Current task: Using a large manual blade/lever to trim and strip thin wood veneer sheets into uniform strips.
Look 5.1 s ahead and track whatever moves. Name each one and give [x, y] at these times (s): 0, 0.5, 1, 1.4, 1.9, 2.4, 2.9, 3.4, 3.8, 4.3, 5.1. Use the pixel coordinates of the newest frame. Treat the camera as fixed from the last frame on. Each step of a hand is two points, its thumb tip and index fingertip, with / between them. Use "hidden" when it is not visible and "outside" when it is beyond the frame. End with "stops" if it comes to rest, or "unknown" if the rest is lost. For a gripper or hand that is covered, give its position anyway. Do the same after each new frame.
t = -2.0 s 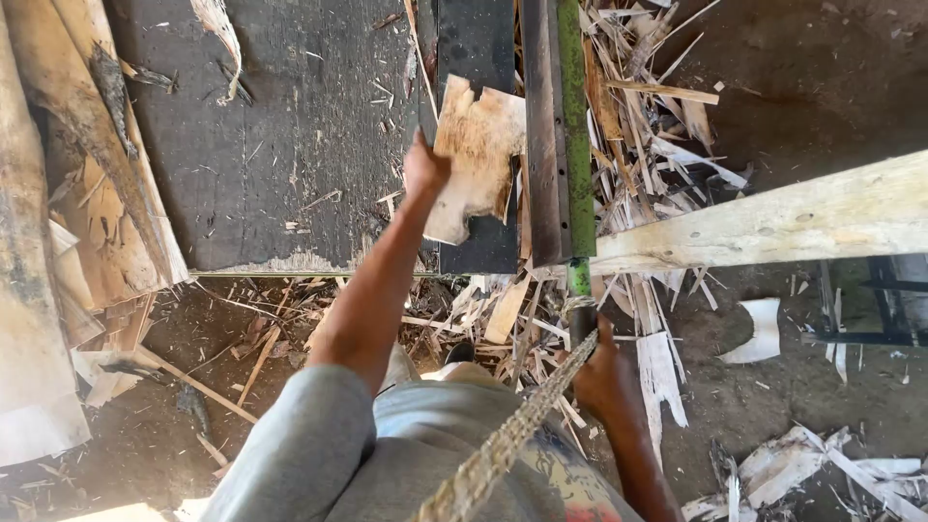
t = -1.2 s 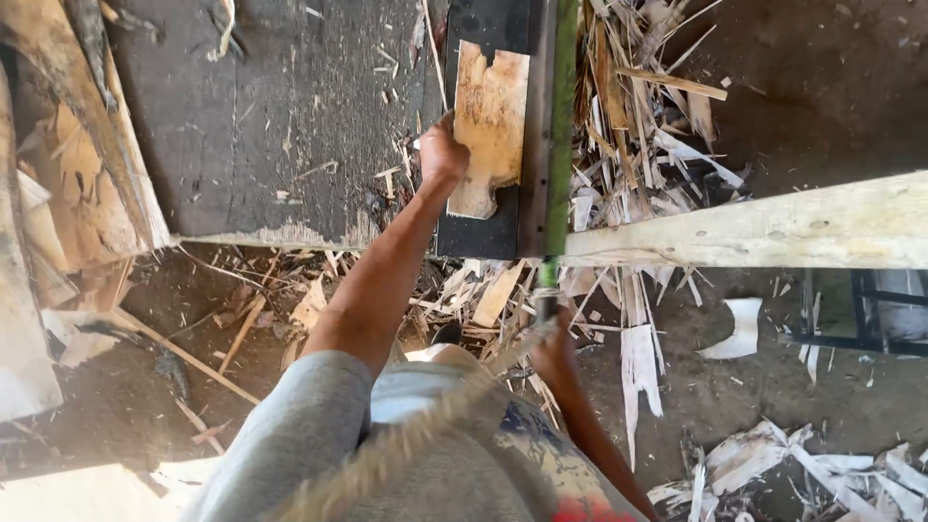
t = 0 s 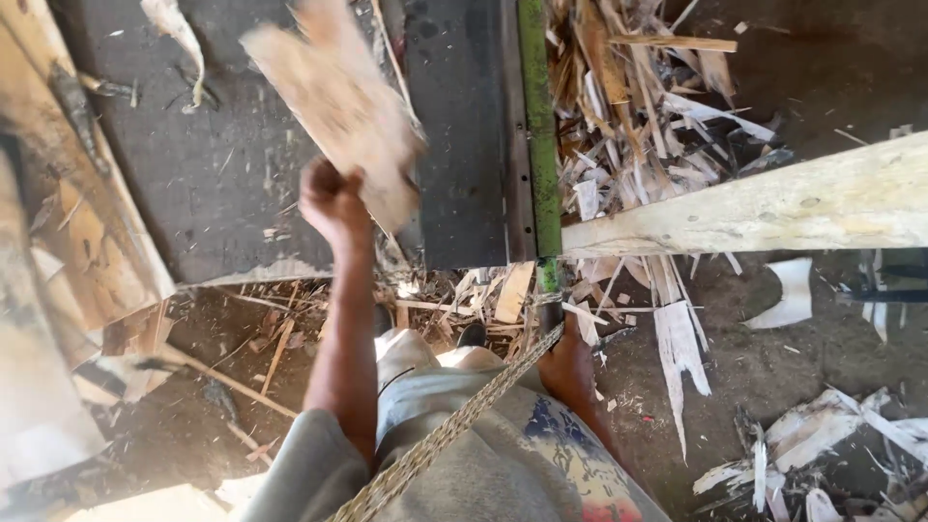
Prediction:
small notched veneer piece: [341, 109] [415, 179] [415, 177] [415, 181] [441, 170] [461, 130] [468, 112] [466, 121] [408, 171] [401, 187] [386, 182]
green cutter blade lever with black handle: [532, 138] [519, 144] [519, 153] [526, 151] [530, 163] [513, 155] [528, 142] [514, 148] [523, 151] [520, 167] [508, 165]
left hand: [359, 173]/[351, 164] [347, 191]/[327, 168] [417, 242]/[370, 224] [392, 233]/[383, 218] [424, 225]/[410, 207] [444, 180]/[423, 160] [434, 163]/[433, 152] [440, 179]/[435, 163] [380, 222]/[377, 206] [366, 247]/[365, 225] [317, 213]/[313, 202]
right hand: [542, 346]/[560, 321] [539, 344]/[561, 312] [529, 347]/[560, 322] [547, 356]/[565, 317] [534, 350]/[565, 321] [537, 351]/[562, 309] [564, 360]/[603, 307] [531, 339]/[541, 315] [532, 353]/[548, 329] [533, 361]/[552, 333] [537, 366]/[554, 330]

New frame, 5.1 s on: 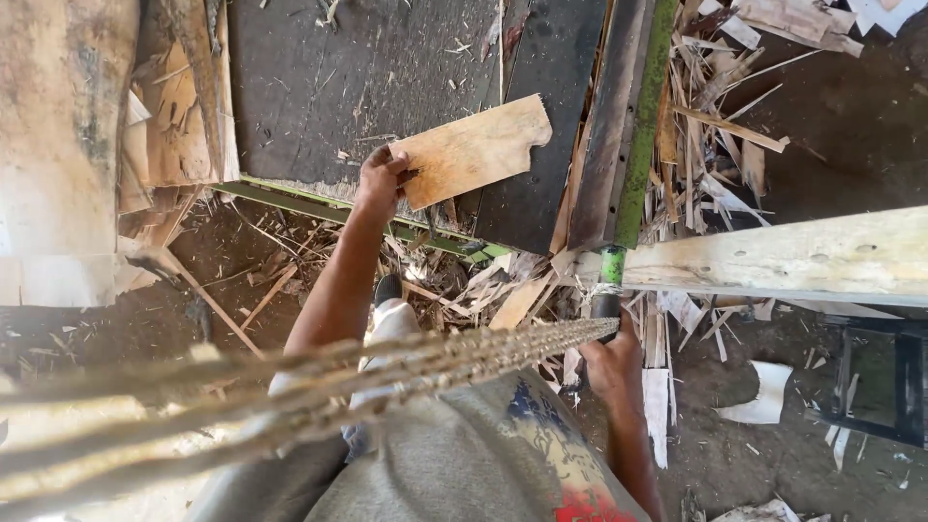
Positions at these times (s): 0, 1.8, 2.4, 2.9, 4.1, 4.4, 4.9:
long veneer strip: hidden [26, 82] [31, 58] outside [8, 75] [63, 29] [137, 73]
green cutter blade lever with black handle: [626, 133] [707, 86] stops
left hand: [405, 154]/[401, 146] [130, 148]/[62, 111] [99, 156]/[70, 129] [59, 149]/[39, 116] [57, 143]/[55, 127] [137, 156]/[106, 106] [181, 298]/[134, 228]
right hand: [582, 338]/[602, 313] [436, 336]/[432, 321] [397, 292]/[394, 280] [312, 259]/[321, 240] [272, 222]/[282, 216] [167, 164]/[165, 166] [174, 154]/[188, 141]

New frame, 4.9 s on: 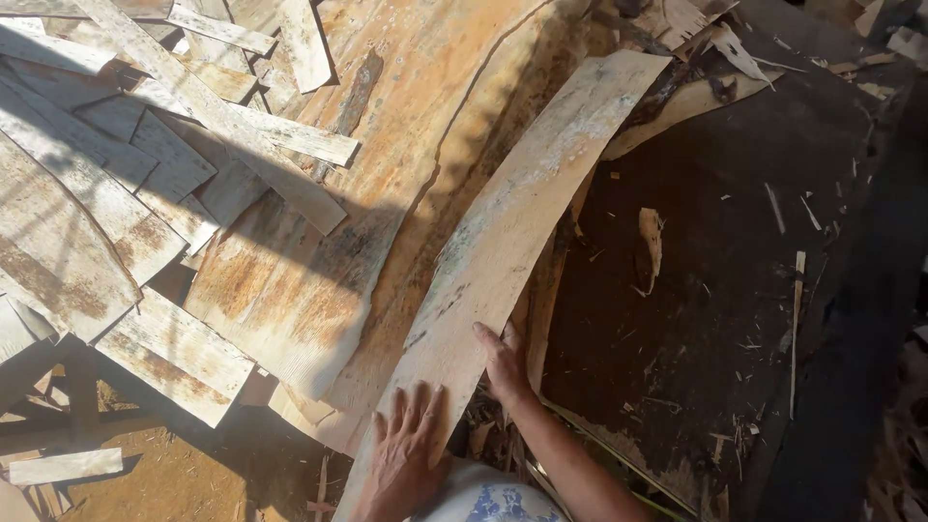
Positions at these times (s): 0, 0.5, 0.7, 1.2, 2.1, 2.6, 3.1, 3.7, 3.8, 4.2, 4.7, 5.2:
long veneer strip: [486, 261] [677, 233] [806, 273] [769, 349] [904, 402] [912, 468] outside [817, 387] [812, 387] [837, 380] [839, 380] [844, 357]
green cutter blade lever with black handle: [892, 312] [892, 312] [892, 312] [892, 312] [892, 312] [892, 312] [892, 312] outside outside outside outside outside
left hand: [451, 463]/[439, 383] [532, 393]/[566, 335] [668, 349]/[686, 326] [663, 472]/[661, 441] outside/[771, 507] outside outside outside/[724, 506] outside/[721, 512] outside outside/[739, 487] [762, 478]/[756, 429]
right hand: [479, 324]/[479, 310] [666, 251]/[663, 245] [747, 300]/[773, 278] [681, 516]/[694, 505] outside outside outside outside outside outside outside outside

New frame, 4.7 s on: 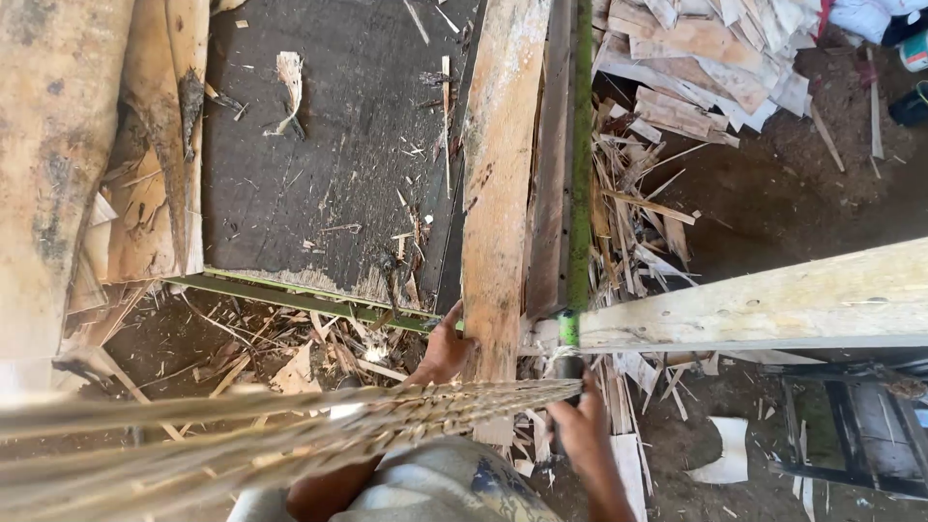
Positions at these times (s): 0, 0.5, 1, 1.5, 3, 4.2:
long veneer strip: [497, 181] [501, 160] [502, 179] [480, 177] [443, 189] [478, 208]
green cutter blade lever with black handle: [563, 162] [567, 167] [565, 188] [542, 199] [569, 190] [571, 202]
left hand: [475, 345]/[459, 303] [474, 288]/[467, 251] [481, 267]/[468, 234] [458, 267]/[454, 231] [411, 322]/[416, 302] [445, 302]/[438, 266]
right hand: [545, 402]/[559, 368] [556, 394]/[580, 356] [549, 393]/[571, 362] [523, 392]/[537, 371] [549, 397]/[574, 371] [556, 397]/[580, 377]

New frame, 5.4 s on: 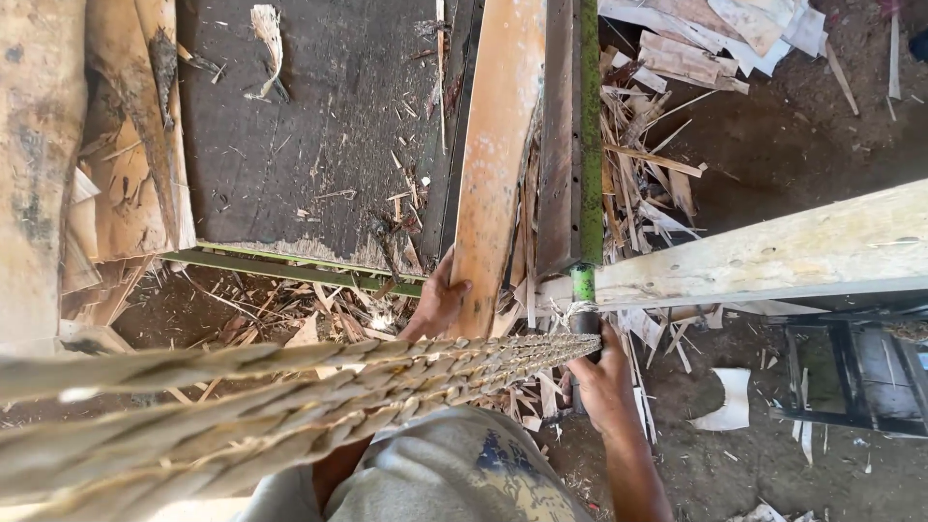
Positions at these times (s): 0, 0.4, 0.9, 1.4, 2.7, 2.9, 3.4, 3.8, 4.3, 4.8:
long veneer strip: [493, 152] [497, 164] [494, 162] [498, 165] [493, 192] [495, 183] [484, 139] [464, 185] [466, 192] [507, 192]
green cutter blade lever with black handle: [571, 142] [570, 151] [567, 146] [573, 154] [548, 187] [544, 187] [564, 135] [572, 188] [586, 189] [586, 189]
left hand: [468, 286]/[456, 248] [475, 282]/[464, 243] [475, 287]/[460, 254] [477, 286]/[463, 252] [469, 284]/[461, 254] [471, 283]/[459, 247] [461, 210]/[466, 223] [459, 207]/[454, 203] [465, 186]/[463, 172] [495, 150]/[495, 148]
right hand: [566, 351]/[571, 328] [563, 351]/[573, 320] [566, 355]/[574, 328] [568, 354]/[578, 331] [526, 349]/[540, 338] [517, 354]/[532, 336] [559, 367]/[570, 338] [576, 349]/[582, 323] [593, 340]/[563, 321] [490, 381]/[496, 360]

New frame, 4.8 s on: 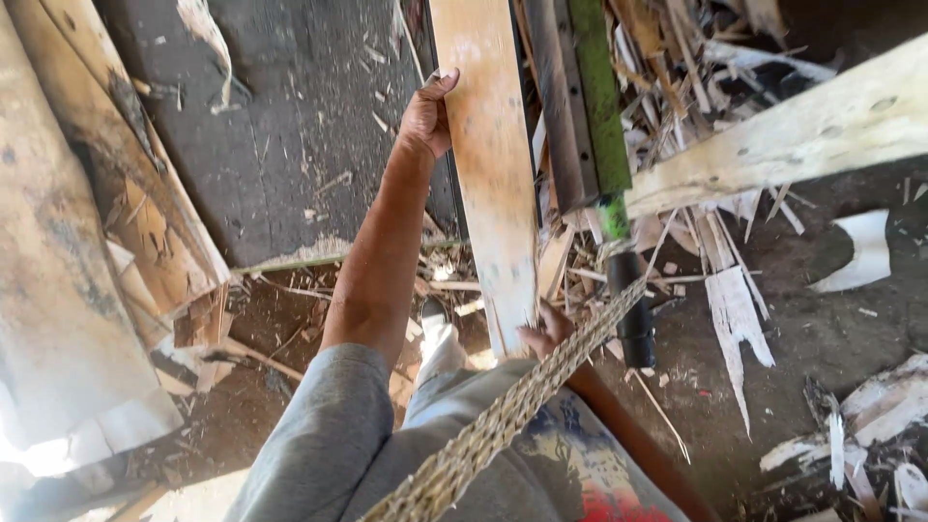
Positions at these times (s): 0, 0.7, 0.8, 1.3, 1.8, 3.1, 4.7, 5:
long veneer strip: [486, 116] [246, 32] [202, 78] [219, 162] [233, 166] [248, 194] [23, 329] outside
green cutter blade lever with black handle: [580, 101] [580, 101] [580, 101] [552, 78] [553, 54] [548, 76] hidden hidden
left hand: [455, 71]/[461, 64] [232, 37]/[217, 11] [193, 83]/[173, 64] [225, 166]/[218, 167] [234, 170]/[227, 168] [261, 199]/[251, 195] outside outside
right hand: [517, 326]/[522, 301] [590, 275]/[586, 257] [599, 254]/[596, 232] [570, 309]/[599, 255] [603, 311]/[627, 252] [570, 295]/[594, 264] [386, 295]/[388, 273] outside/[3, 435]

